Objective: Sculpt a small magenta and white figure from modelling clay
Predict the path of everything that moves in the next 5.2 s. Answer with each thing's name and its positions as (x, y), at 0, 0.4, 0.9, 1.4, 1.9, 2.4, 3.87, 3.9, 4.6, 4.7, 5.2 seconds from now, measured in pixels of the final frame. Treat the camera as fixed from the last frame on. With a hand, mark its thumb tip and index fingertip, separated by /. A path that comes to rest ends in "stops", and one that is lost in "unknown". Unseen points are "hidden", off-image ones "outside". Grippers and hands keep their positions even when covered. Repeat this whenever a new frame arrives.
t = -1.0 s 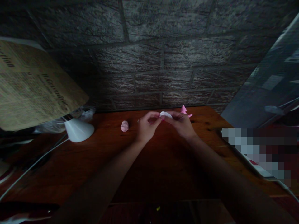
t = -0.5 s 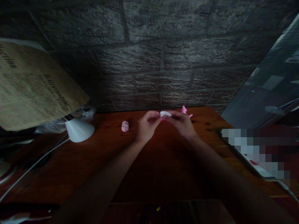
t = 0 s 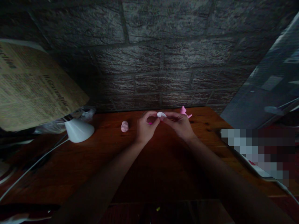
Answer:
right hand: (160, 118)/(159, 115) (161, 116)/(160, 115) (162, 115)/(161, 116) (164, 113)/(164, 114) (163, 115)/(162, 114) stops

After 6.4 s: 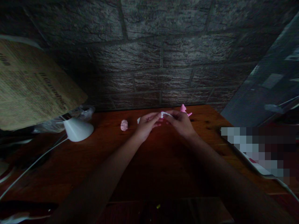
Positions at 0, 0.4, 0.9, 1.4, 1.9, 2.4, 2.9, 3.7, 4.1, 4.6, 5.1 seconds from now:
white clay strip: (164, 114) (165, 115) (166, 115) (165, 115) (165, 115) (165, 115) (162, 114) (162, 115) (162, 114) (161, 113) (165, 120)
right hand: (161, 115)/(160, 115) (160, 119)/(159, 115) (162, 119)/(160, 115) (162, 118)/(160, 115) (161, 117)/(159, 116) (161, 117)/(160, 115) (162, 115)/(160, 115) (160, 116)/(159, 116) (161, 116)/(161, 116) (166, 113)/(166, 111) (162, 115)/(160, 114)

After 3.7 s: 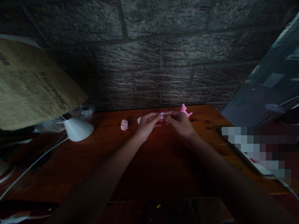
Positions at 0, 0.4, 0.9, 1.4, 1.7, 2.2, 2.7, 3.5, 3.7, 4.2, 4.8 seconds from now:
white clay strip: (162, 115) (162, 114) (161, 113) (165, 120) (164, 116) (163, 121) (164, 126) (162, 123) (162, 122) (164, 122) (165, 121)
left hand: (163, 115)/(162, 116) (163, 115)/(162, 114) (161, 114)/(160, 113) (161, 114)/(160, 114) (161, 114)/(160, 114) (163, 115)/(162, 113) (166, 122)/(167, 120) (165, 124)/(167, 125) (169, 127)/(172, 125) (164, 121)/(166, 123) (170, 123)/(170, 122)
right hand: (160, 116)/(159, 116) (161, 115)/(161, 115) (166, 112)/(166, 110) (162, 115)/(160, 114) (160, 118)/(158, 114) (160, 118)/(158, 116) (161, 114)/(161, 118) (161, 118)/(163, 114) (162, 121)/(163, 115) (162, 121)/(163, 115) (164, 117)/(164, 113)

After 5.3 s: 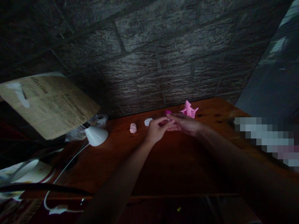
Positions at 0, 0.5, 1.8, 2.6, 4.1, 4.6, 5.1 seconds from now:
white clay strip: (169, 120) (169, 120) (167, 118) (168, 118) (168, 120) (166, 117) (161, 114)
left hand: (175, 122)/(174, 120) (166, 116)/(170, 120) (166, 114)/(168, 115) (168, 115)/(169, 116) (166, 113)/(169, 118) (163, 112)/(166, 115) (164, 114)/(165, 117)
right hand: (165, 115)/(164, 120) (167, 120)/(163, 115) (167, 114)/(164, 112) (166, 114)/(166, 113) (163, 116)/(163, 112) (165, 113)/(163, 119) (161, 117)/(161, 122)

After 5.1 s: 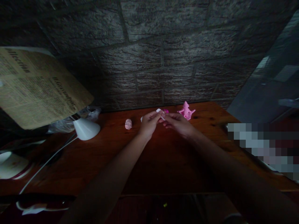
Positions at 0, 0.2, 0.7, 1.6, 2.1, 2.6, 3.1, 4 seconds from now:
left hand: (164, 111)/(164, 115) (162, 109)/(164, 114) (161, 108)/(164, 111) (162, 108)/(166, 111) (164, 110)/(167, 113) (164, 110)/(168, 113) (163, 110)/(165, 112) (158, 106)/(161, 108)

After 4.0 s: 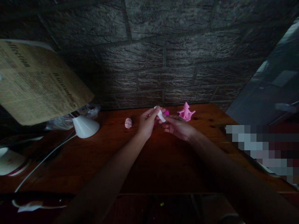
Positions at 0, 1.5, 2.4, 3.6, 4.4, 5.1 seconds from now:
white clay strip: (160, 114) (160, 110) (160, 109) (157, 108) (161, 112) (160, 111)
left hand: (160, 106)/(162, 108) (164, 110)/(164, 107) (164, 110)/(168, 112) (165, 110)/(168, 110) (167, 112)/(168, 112) (167, 112)/(168, 112)

